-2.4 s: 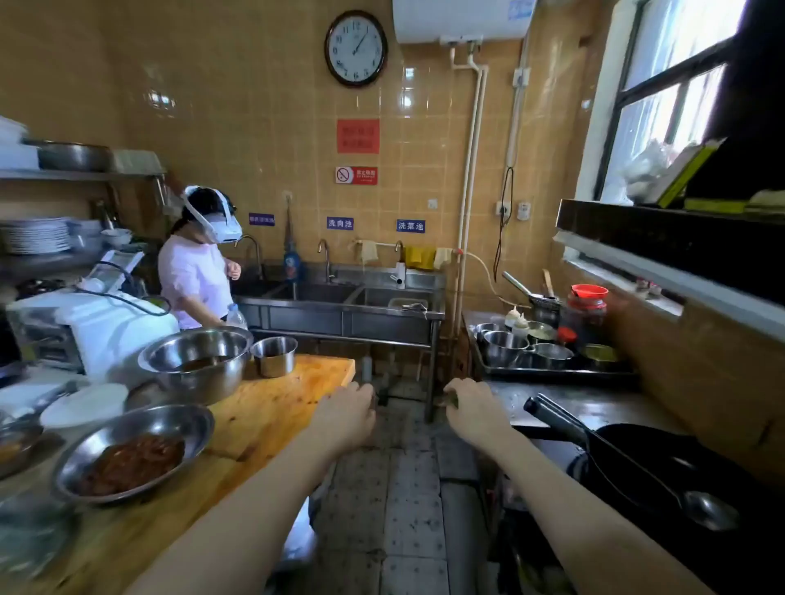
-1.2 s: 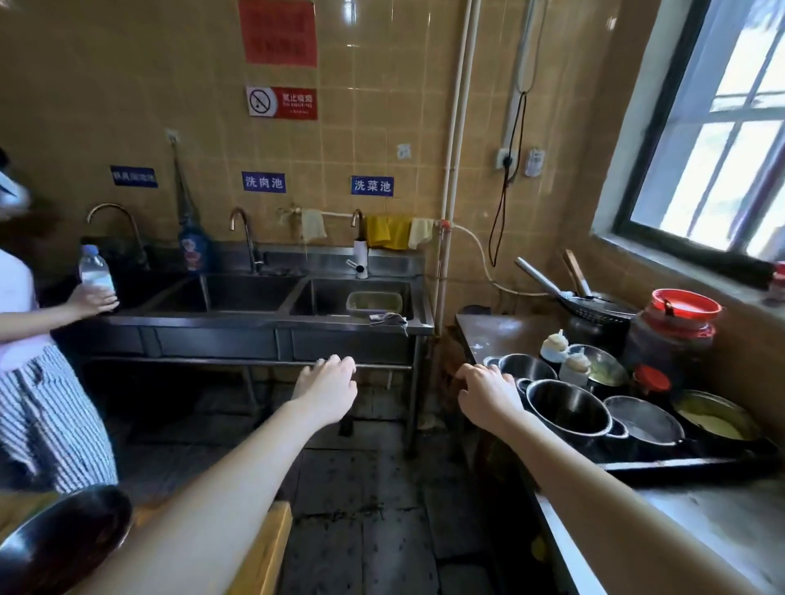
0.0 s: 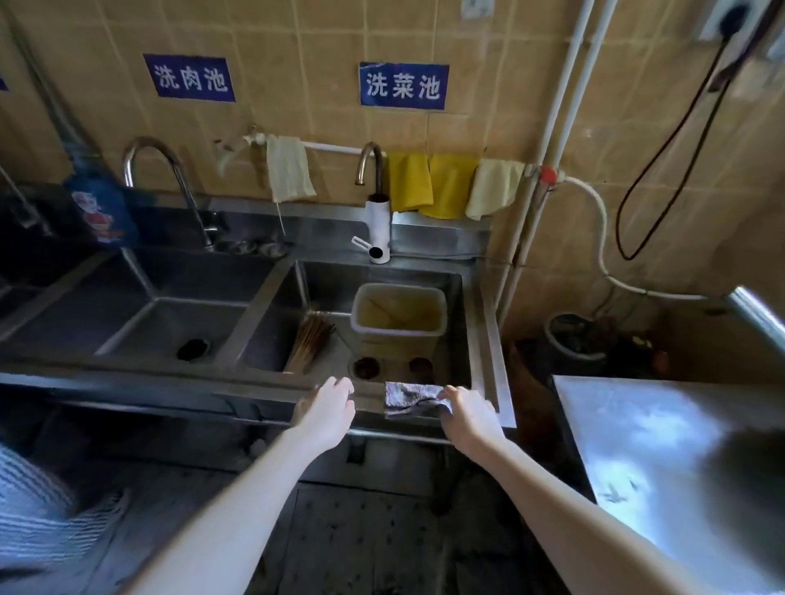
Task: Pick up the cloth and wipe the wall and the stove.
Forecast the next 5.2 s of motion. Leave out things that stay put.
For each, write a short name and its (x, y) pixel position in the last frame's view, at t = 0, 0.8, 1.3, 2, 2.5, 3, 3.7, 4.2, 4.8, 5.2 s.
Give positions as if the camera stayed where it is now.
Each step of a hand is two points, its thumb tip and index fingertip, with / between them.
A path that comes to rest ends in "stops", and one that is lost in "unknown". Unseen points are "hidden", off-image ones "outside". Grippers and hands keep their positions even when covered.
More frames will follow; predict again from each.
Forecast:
grey cleaning cloth: (415, 399) (419, 391) (558, 442) outside hidden hidden hidden hidden hidden hidden
left hand: (349, 393)/(351, 388) (376, 353)/(378, 354) (472, 388)/(472, 379) outside unknown
right hand: (444, 407)/(439, 391) (445, 390)/(432, 375) (600, 437)/(580, 415) unknown

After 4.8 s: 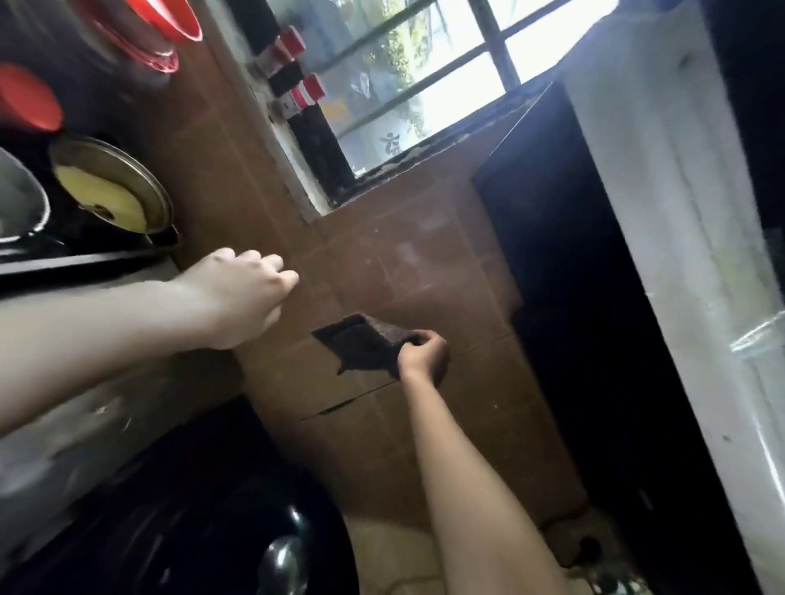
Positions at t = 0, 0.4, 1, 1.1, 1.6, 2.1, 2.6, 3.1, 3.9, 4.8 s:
grey cleaning cloth: (365, 343) (414, 323) (442, 310) (441, 316) (398, 322) (406, 302) (418, 321) (455, 382) (469, 431) (344, 311)
left hand: (290, 296)/(288, 284) (307, 305)/(308, 293) (303, 307)/(303, 298) (301, 312)/(302, 301) (291, 306)/(289, 298) (294, 282)/(294, 276) (329, 325)/(327, 317) (347, 418)/(349, 399) (365, 461)/(364, 438) (222, 369)/(218, 352)
right hand: (412, 347)/(403, 334) (456, 318)/(457, 313) (419, 306)/(451, 285) (408, 314)/(433, 282) (391, 346)/(371, 314) (395, 324)/(394, 290) (405, 343)/(405, 309) (440, 406)/(442, 370) (452, 448)/(459, 414) (334, 330)/(330, 293)

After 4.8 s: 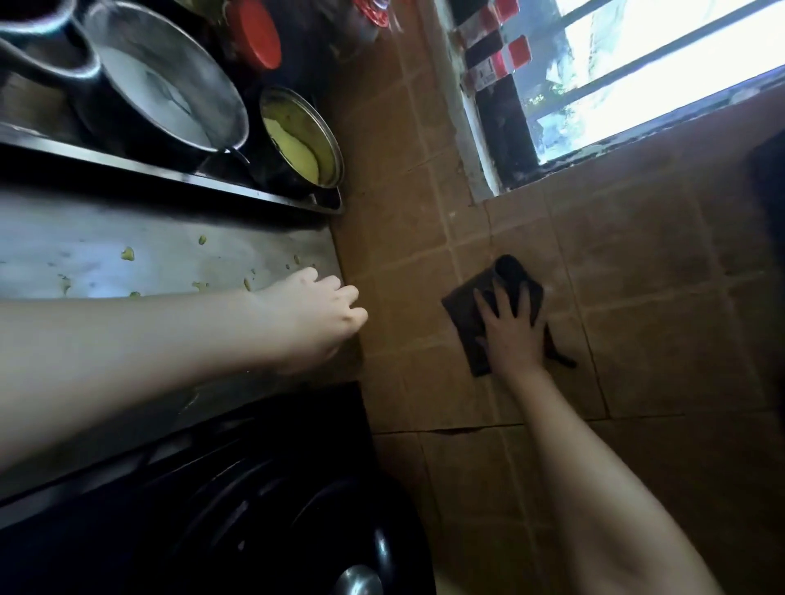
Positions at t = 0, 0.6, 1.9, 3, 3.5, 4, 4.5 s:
grey cleaning cloth: (493, 313) (496, 402) (564, 346) outside (600, 502) (517, 335) (483, 278)
left hand: (352, 328)/(353, 311) (280, 393)/(291, 369) (426, 369)/(434, 351) (503, 482)/(489, 443) (425, 415)/(421, 386) (360, 312)/(354, 299) (318, 263)/(318, 257)
right hand: (475, 333)/(480, 287) (484, 437)/(481, 380) (540, 370)/(558, 320) outside/(671, 580) (562, 527)/(593, 476) (495, 356)/(504, 308) (469, 301)/(468, 261)

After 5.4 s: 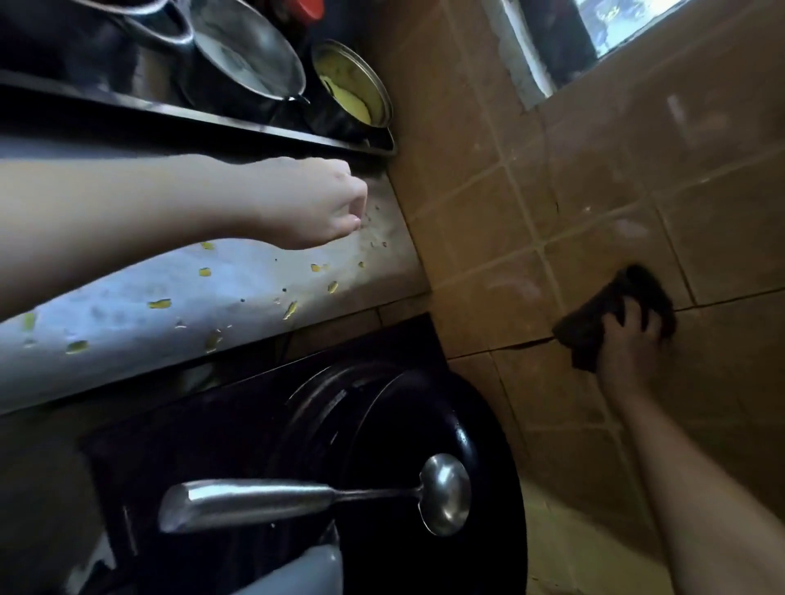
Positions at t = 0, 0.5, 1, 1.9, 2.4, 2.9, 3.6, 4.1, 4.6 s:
grey cleaning cloth: (613, 315) (569, 257) (489, 292) outside (168, 407) (177, 457) outside outside outside
left hand: (364, 215)/(357, 218) (287, 93)/(285, 105) (300, 160)/(311, 166) (50, 317)/(114, 306) (70, 239)/(117, 251) (100, 331)/(130, 346) (108, 525)/(136, 516) outside outside
right hand: (610, 352)/(612, 330) (581, 282)/(579, 261) (508, 332)/(510, 290) outside (171, 451)/(201, 413) (143, 514)/(198, 455) outside outside outside

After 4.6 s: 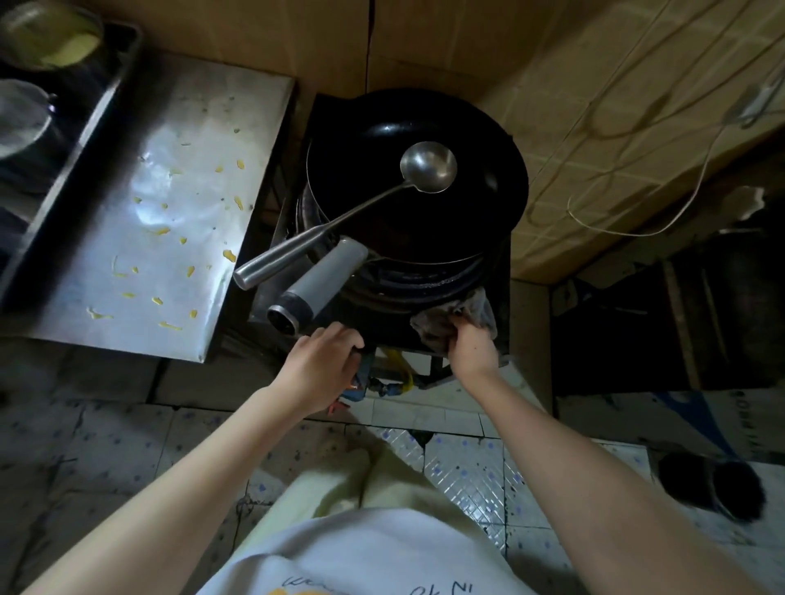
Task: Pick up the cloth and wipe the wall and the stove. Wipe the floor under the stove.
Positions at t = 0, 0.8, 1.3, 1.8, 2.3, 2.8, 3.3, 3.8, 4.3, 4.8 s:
grey cleaning cloth: (450, 321) (460, 326) (458, 328) (455, 325) (497, 340) (636, 371) (623, 358) (565, 331) (517, 320) (501, 304)
left hand: (358, 348)/(364, 339) (369, 375)/(368, 360) (411, 362)/(415, 358) (406, 354)/(412, 351) (470, 356)/(471, 345) (577, 374)/(573, 365) (576, 348)/(574, 339) (542, 332)/(543, 321) (489, 323)/(489, 315) (474, 321)/(473, 313)
right hand: (462, 335)/(448, 314) (463, 333)/(456, 319) (482, 357)/(483, 329) (448, 349)/(448, 319) (516, 359)/(501, 333) (665, 380)/(650, 360) (643, 369)/(635, 352) (579, 339)/(573, 325) (523, 326)/(520, 318) (509, 309)/(506, 303)

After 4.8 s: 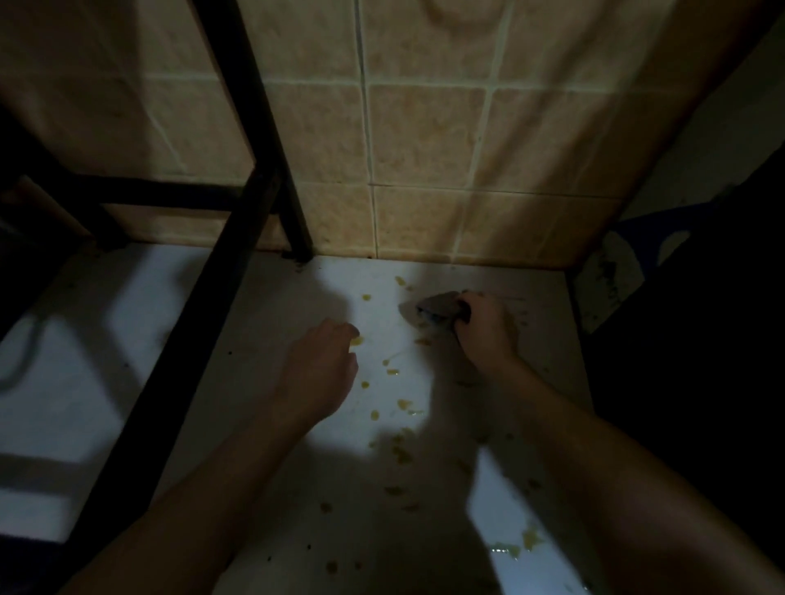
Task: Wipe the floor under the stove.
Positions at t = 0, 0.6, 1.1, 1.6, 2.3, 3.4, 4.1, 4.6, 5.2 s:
grey cleaning cloth: (442, 308) (409, 283) (402, 290) (511, 308) (420, 306) (447, 357) (477, 394) (381, 389) (403, 407)
left hand: (353, 351)/(356, 330) (332, 373)/(338, 354) (345, 384)/(351, 361) (352, 395)/(358, 375) (342, 405)/(344, 386) (350, 415)/(355, 392) (338, 435)/(346, 415) (305, 494)/(316, 451) (328, 509)/(336, 460)
right hand: (462, 317)/(455, 303) (395, 290)/(397, 281) (396, 304)/(398, 302) (503, 316)/(513, 313) (404, 324)/(406, 314) (453, 375)/(450, 366) (482, 418)/(477, 401) (382, 412)/(373, 394) (423, 440)/(403, 414)

